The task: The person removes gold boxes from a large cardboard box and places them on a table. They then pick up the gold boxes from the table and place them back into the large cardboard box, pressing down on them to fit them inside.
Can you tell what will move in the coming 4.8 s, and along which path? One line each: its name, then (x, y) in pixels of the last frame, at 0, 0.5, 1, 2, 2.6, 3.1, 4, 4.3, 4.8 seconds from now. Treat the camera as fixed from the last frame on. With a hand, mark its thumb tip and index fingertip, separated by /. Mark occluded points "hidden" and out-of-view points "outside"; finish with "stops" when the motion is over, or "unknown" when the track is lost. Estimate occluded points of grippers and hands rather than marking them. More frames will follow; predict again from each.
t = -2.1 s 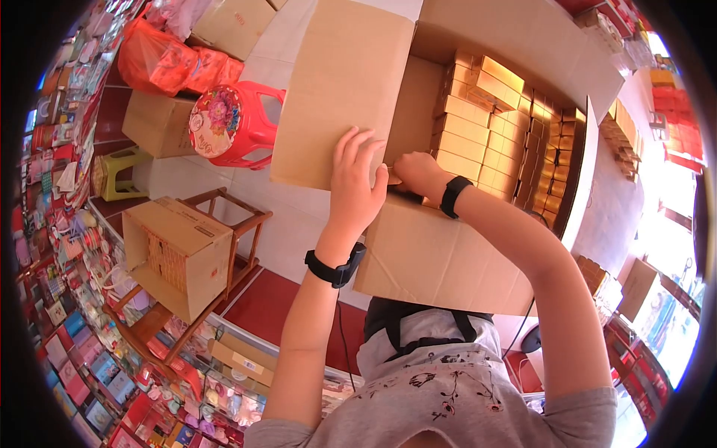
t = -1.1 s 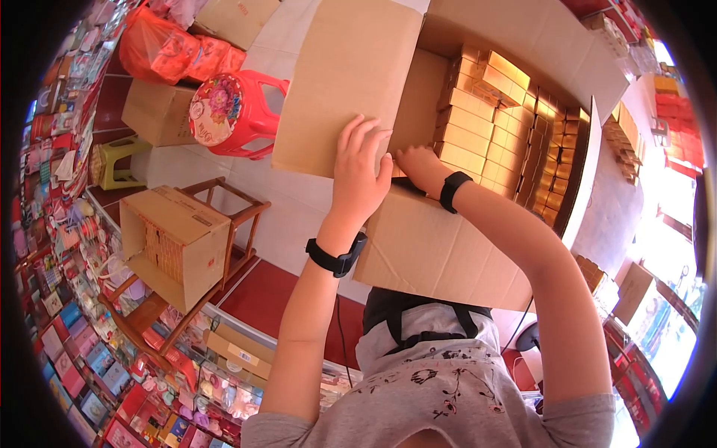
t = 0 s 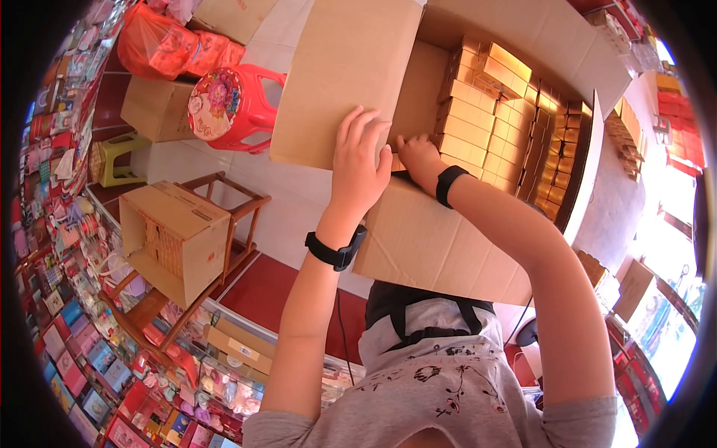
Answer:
right hand: (412, 159)/(408, 143) (406, 158)/(403, 145) (408, 158)/(403, 144) (418, 140)/(420, 144) (423, 159)/(418, 150) (413, 163)/(412, 158) (413, 168)/(417, 160) (405, 169)/(401, 165) (446, 116)/(445, 109)

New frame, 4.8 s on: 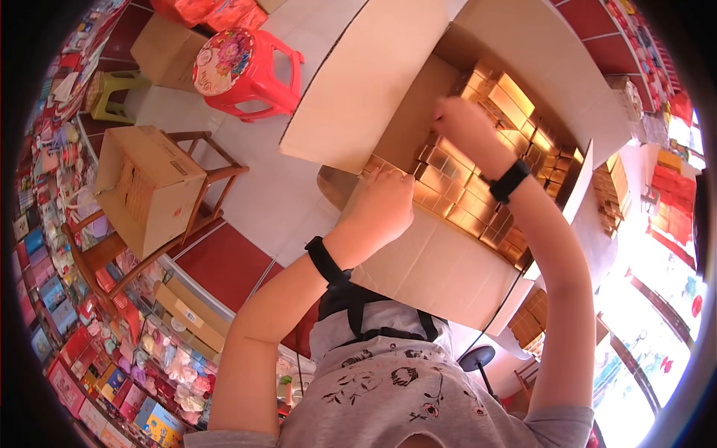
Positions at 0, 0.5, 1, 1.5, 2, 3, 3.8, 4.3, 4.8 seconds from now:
small gold window box: (502, 108) (497, 104) (405, 150) (397, 143) (386, 157) (378, 161) (379, 169) (388, 168) (388, 168)
small gold window box: (515, 95) (515, 95) (515, 95) (515, 95) (515, 95) (515, 95) (515, 95) (515, 96) (493, 82)
left hand: (403, 194)/(407, 180) (409, 219)/(417, 202) (398, 223)/(408, 202) (401, 224)/(411, 202) (401, 225)/(411, 203) (401, 226)/(408, 203) (355, 184)/(368, 158) (357, 187)/(376, 164) (364, 185)/(377, 162)
right hand: (442, 125)/(443, 119) (497, 109)/(506, 106) (403, 150)/(423, 148) (396, 149)/(408, 142) (398, 165)/(402, 151) (402, 166)/(409, 148) (386, 162)/(393, 152) (465, 94)/(470, 85) (494, 86)/(500, 60)

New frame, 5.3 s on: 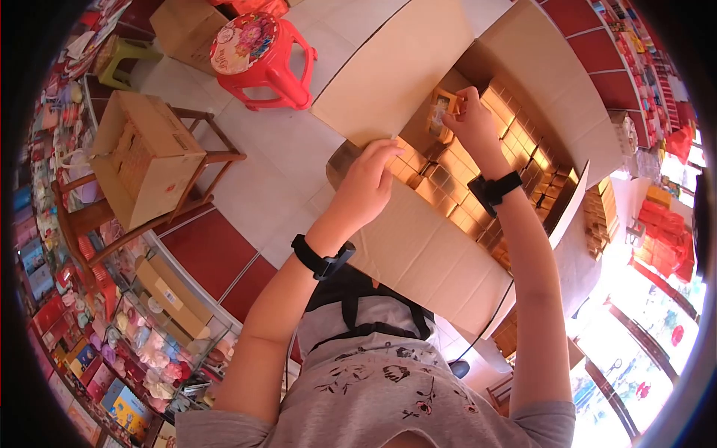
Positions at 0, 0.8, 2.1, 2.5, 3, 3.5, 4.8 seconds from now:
small gold window box: (445, 115) (423, 122) (419, 137) (414, 140) (413, 140) (411, 139) (442, 148)
left hand: (384, 170)/(400, 152) (387, 173)/(402, 158) (390, 173)/(405, 154) (392, 174)/(404, 158) (390, 172)/(406, 158) (387, 169)/(402, 154) (417, 211)/(432, 186)
right hand: (444, 116)/(459, 100) (424, 129)/(428, 109) (425, 123)/(427, 110) (419, 141)/(418, 121) (413, 136)/(417, 139) (416, 149)/(419, 143) (504, 210)/(513, 175)

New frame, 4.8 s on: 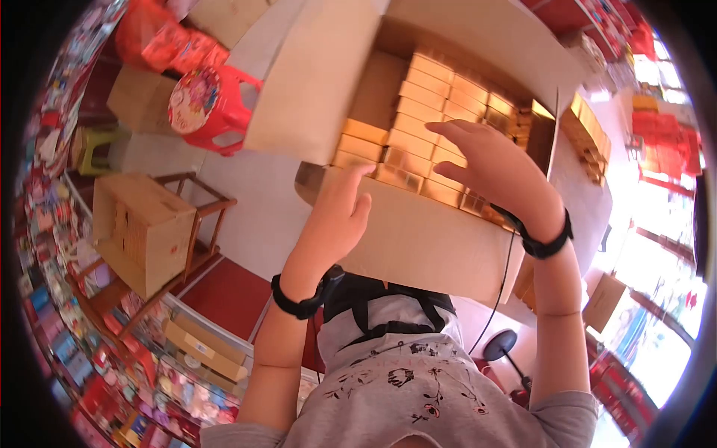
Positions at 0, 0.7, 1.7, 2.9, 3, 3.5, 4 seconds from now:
small gold window box: hidden (572, 288) (574, 307) (376, 167) (354, 156) (339, 157) (338, 160)
small gold window box: hidden (577, 321) (596, 316) (447, 94) (414, 66) (366, 104) (365, 111)
left hand: (362, 198)/(371, 169) (554, 322)/(560, 314) (589, 324)/(592, 294) (379, 138)/(368, 115) (347, 121)/(339, 111) (336, 125)/(327, 112) (338, 131)/(328, 113)
right hand: (444, 165)/(440, 127) (580, 315)/(583, 312) (573, 325)/(606, 316) (447, 75)/(443, 55) (415, 50)/(424, 37) (367, 103)/(370, 89) (357, 113)/(362, 95)

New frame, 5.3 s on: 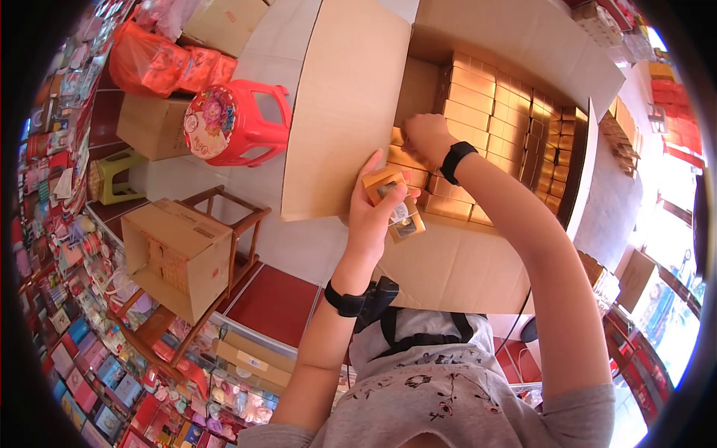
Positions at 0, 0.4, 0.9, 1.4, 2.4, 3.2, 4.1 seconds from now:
small gold window box: (395, 204) (398, 203) (416, 186) (422, 194) (412, 121) stops
left hand: (400, 183)/(381, 154) (403, 182)/(385, 153) (415, 175)/(413, 151) (422, 189)/(401, 157) (404, 198)/(394, 169) (400, 196)/(403, 173) (425, 172)/(419, 138)
right hand: (409, 149)/(412, 140) (418, 153)/(415, 141) (434, 199)/(423, 172) (426, 200)/(413, 156) (413, 110)/(410, 97) (412, 126)/(406, 112) (439, 141)/(438, 118)

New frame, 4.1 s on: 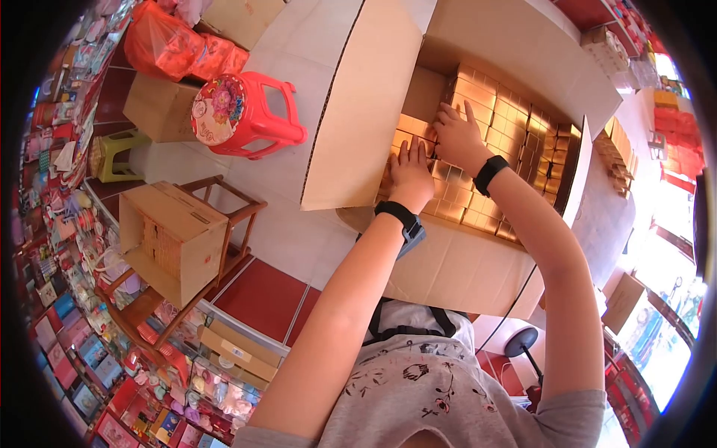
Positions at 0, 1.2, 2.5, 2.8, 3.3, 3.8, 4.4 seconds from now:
left hand: (423, 174)/(419, 142) (423, 179)/(409, 147) (419, 155)/(424, 114) (423, 157)/(422, 116) (421, 148)/(422, 112) (420, 146)/(416, 111) (451, 200)/(447, 188)
right hand: (438, 146)/(439, 124) (426, 153)/(427, 127) (441, 134)/(447, 128) (434, 125)/(440, 116) (437, 128)/(443, 116) (434, 122)/(441, 120) (617, 276)/(623, 249)

